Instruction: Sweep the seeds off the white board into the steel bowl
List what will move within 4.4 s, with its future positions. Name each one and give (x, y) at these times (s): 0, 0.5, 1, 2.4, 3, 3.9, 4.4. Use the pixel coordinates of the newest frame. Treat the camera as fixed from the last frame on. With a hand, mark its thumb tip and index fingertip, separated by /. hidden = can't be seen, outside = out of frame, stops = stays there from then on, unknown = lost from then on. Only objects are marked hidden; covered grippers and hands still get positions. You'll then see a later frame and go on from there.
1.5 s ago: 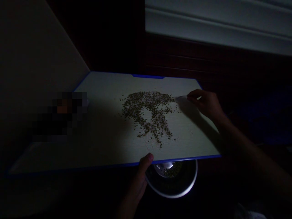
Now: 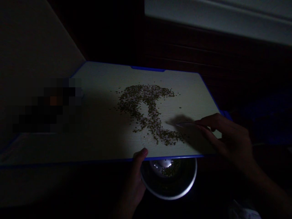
clear plastic scraper: (182, 125) (170, 123) (172, 124) (175, 100) (171, 107) (165, 106) (207, 127)
left hand: (147, 148)/(147, 152) (147, 148)/(148, 151) (147, 148)/(148, 151) (146, 149)/(149, 152) (147, 148)/(147, 153) (147, 148)/(150, 149) (154, 154)/(154, 148)
right hand: (200, 129)/(194, 128) (177, 122)/(173, 121) (179, 132)/(173, 128) (181, 100)/(182, 102) (177, 108)/(177, 108) (171, 107)/(169, 106) (219, 130)/(216, 124)

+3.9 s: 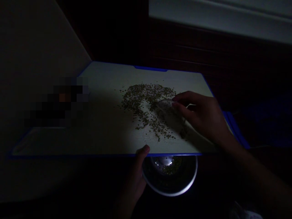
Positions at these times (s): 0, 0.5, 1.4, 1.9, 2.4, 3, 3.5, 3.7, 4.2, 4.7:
clear plastic scraper: (167, 104) (209, 125) (201, 137) (196, 149) (209, 132) (198, 136) (198, 143) (199, 146) (197, 150) (197, 141)
steel bowl: (170, 173) (174, 172) (178, 168) stops
left hand: (149, 145)/(152, 147) (155, 150)/(156, 145) (161, 150)/(158, 141) (161, 149)/(163, 151) (162, 149)/(158, 140) (162, 151)/(157, 140) (162, 150)/(158, 140) (162, 151)/(159, 141) (163, 151)/(161, 144) (161, 149)/(161, 144)
right hand: (173, 105)/(171, 104) (221, 128)/(217, 123) (212, 139)/(204, 135) (213, 153)/(202, 147) (223, 138)/(219, 132) (208, 140)/(205, 137) (208, 146)/(204, 143) (209, 150)/(204, 146) (209, 155)/(204, 151) (208, 145)/(203, 138)

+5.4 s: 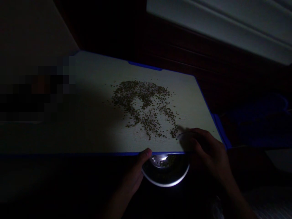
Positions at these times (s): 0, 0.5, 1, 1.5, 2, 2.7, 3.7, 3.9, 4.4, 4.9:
clear plastic scraper: (185, 136) (182, 140) (182, 146) (185, 143) (186, 138) (182, 133) (181, 146) (182, 146) (185, 133) (182, 141)
left hand: (150, 148)/(149, 140) (150, 148)/(150, 141) (150, 149)/(152, 146) (150, 148)/(149, 140) (151, 150)/(150, 143) (150, 149)/(149, 141) (151, 150)/(152, 145) (150, 149)/(152, 147) (150, 148)/(150, 140) (150, 148)/(151, 146)
right hand: (191, 140)/(189, 132) (189, 146)/(185, 137) (190, 153)/(186, 143) (192, 149)/(190, 141) (194, 142)/(193, 135) (188, 140)/(185, 134) (189, 148)/(185, 141) (190, 149)/(186, 141) (192, 138)/(191, 132) (190, 145)/(186, 137)

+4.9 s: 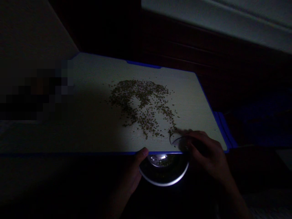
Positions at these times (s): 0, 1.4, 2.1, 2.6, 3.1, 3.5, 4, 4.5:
clear plastic scraper: (179, 141) (186, 132) (181, 138) (179, 144) (183, 134) (182, 135) (179, 143) (184, 136)
right hand: (188, 144)/(184, 136) (195, 138)/(192, 131) (188, 143)/(186, 136) (186, 148)/(182, 139) (190, 138)/(187, 131) (190, 139)/(188, 133) (187, 146)/(184, 139) (192, 139)/(191, 132)

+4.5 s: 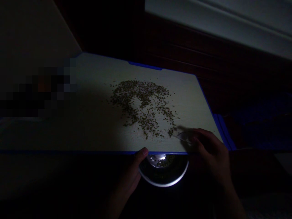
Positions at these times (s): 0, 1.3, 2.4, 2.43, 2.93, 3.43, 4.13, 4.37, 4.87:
clear plastic scraper: (184, 137) (185, 134) (179, 145) (179, 145) (182, 136) (183, 138) (176, 140) (179, 139) (174, 138)
right hand: (192, 140)/(191, 133) (194, 139)/(191, 133) (187, 148)/(184, 141) (187, 148)/(184, 141) (188, 142)/(187, 134) (188, 144)/(189, 138) (181, 143)/(184, 149) (183, 143)/(185, 148) (179, 140)/(181, 146)

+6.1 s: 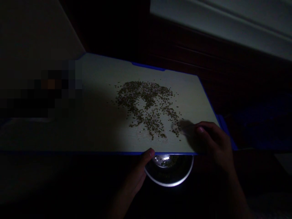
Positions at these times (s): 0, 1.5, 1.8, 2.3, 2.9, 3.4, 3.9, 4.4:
clear plastic scraper: (189, 128) (177, 143) (179, 145) (188, 133) (187, 133) (183, 139) (181, 147) (182, 149)
left hand: (153, 148)/(149, 137) (155, 149)/(156, 145) (154, 148)/(156, 145) (153, 148)/(152, 139) (153, 147)/(152, 138) (153, 148)/(154, 143) (154, 149)/(156, 144) (155, 149)/(156, 147)
right hand: (198, 130)/(196, 129) (184, 145)/(178, 142) (187, 144)/(184, 142) (194, 135)/(192, 135) (192, 136)/(189, 135) (190, 140)/(187, 139) (187, 146)/(185, 147) (188, 148)/(185, 149)

